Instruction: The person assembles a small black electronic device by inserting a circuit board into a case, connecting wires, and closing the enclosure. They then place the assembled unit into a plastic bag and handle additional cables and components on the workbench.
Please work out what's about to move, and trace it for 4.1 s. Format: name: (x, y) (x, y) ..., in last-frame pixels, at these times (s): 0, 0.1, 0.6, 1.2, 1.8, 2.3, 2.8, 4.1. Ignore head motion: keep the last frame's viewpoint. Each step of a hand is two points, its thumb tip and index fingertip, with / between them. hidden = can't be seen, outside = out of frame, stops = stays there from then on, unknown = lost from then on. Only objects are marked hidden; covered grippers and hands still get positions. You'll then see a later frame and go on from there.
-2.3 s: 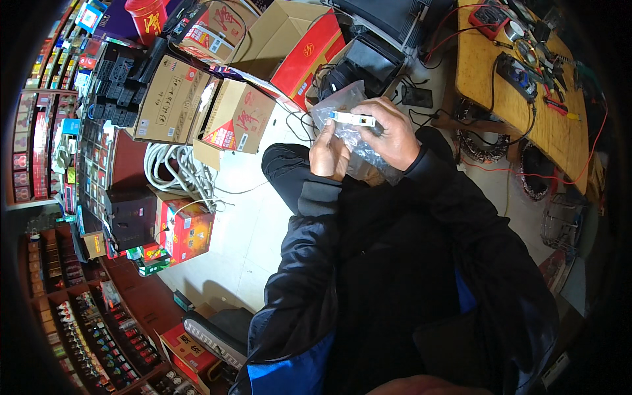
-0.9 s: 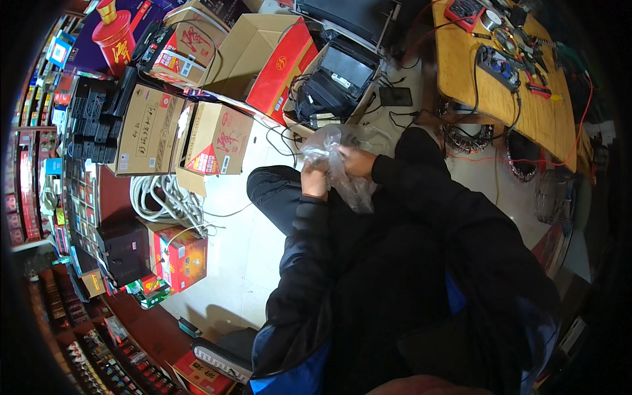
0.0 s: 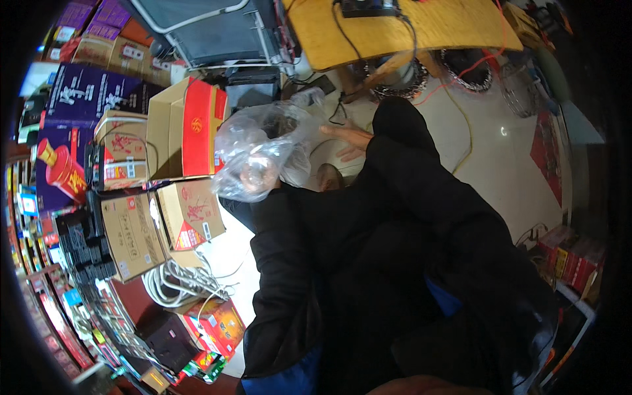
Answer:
clear plastic bag: (265, 148) (271, 136) (312, 114) (301, 122) (375, 49) (356, 56) stops
flat black device case: (320, 85) (320, 85) (320, 85) (320, 85) (320, 85) (320, 85) (334, 88) (285, 103)
left hand: (258, 153)/(259, 142) (266, 143)/(267, 132) (305, 133)/(303, 126) (315, 124)/(319, 121) (300, 98)/(298, 95) (196, 141)/(203, 136) (209, 128)/(217, 130) (265, 114)/(272, 113)
right hand: (318, 135)/(336, 124) (323, 125)/(327, 127) (318, 142)/(316, 127) (320, 124)/(319, 117) (374, 49)/(392, 44) (339, 83)/(340, 80) (341, 104)/(335, 92) (292, 118)/(301, 116)

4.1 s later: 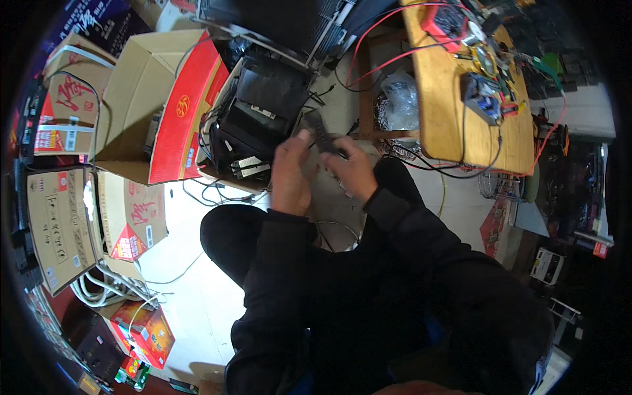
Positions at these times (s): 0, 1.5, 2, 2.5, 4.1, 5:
flat black device case: (321, 133) (266, 88) (272, 89) stops
bundled black power cord: (210, 193) (210, 193) (210, 193) (210, 193) (221, 188) (226, 200)
left hand: (297, 140)/(302, 140) (279, 173)/(274, 163) (189, 214)/(194, 203) (132, 301)/(141, 295) (215, 185)/(199, 199) (224, 192)/(226, 199)
right hand: (322, 156)/(329, 155) (274, 130)/(261, 103) (315, 138)/(307, 111) (403, 133)/(398, 119) (439, 125)/(437, 120) (428, 124)/(422, 119)

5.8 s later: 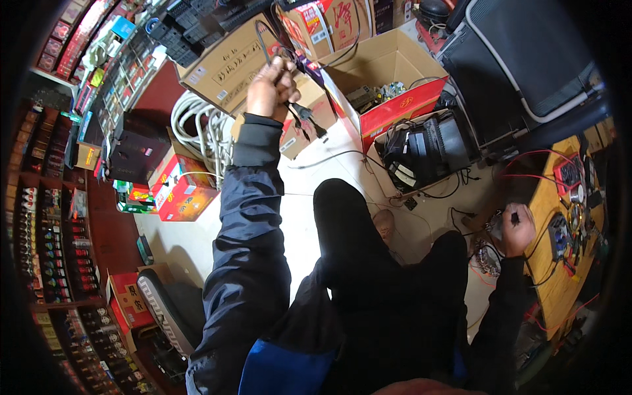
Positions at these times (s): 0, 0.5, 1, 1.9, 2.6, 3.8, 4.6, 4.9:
bundled black power cord: (284, 84) (148, 68) (64, 146) hidden (157, 131) (294, 106) (342, 99) (356, 53)
small circuit board with cable: (410, 203) (410, 203) (370, 205) (293, 206) (349, 61) (397, 84) hidden hidden
left hand: (276, 59)/(290, 67) (96, 8)/(126, 5) unknown
right hand: (510, 208)/(512, 208) (509, 202)/(511, 201) (509, 199)/(511, 196) (182, 136)/(186, 148) outside (415, 5)/(419, 1) (391, 85)/(376, 57) (379, 31)/(366, 24)

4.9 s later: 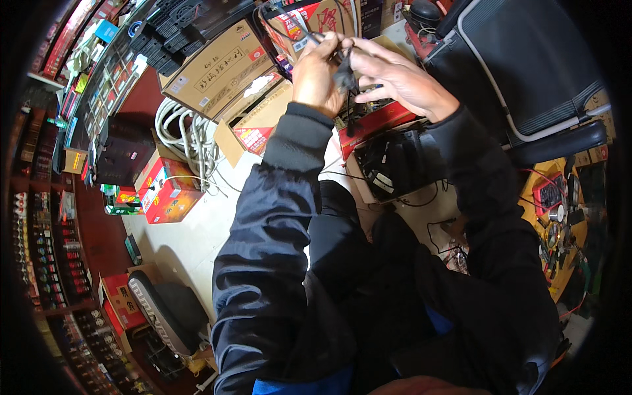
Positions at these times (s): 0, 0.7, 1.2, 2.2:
bundled black power cord: (338, 64) (364, 87) stops
thin black cable: (338, 173) (338, 173) (338, 173) (393, 192)
left hand: (326, 36)/(336, 36) (251, 205)/(259, 198) (266, 295)/(269, 293) (357, 207)/(361, 202)
right hand: (358, 58)/(347, 43) (413, 73)/(411, 64) (366, 191)/(370, 173) (440, 209)/(440, 206)

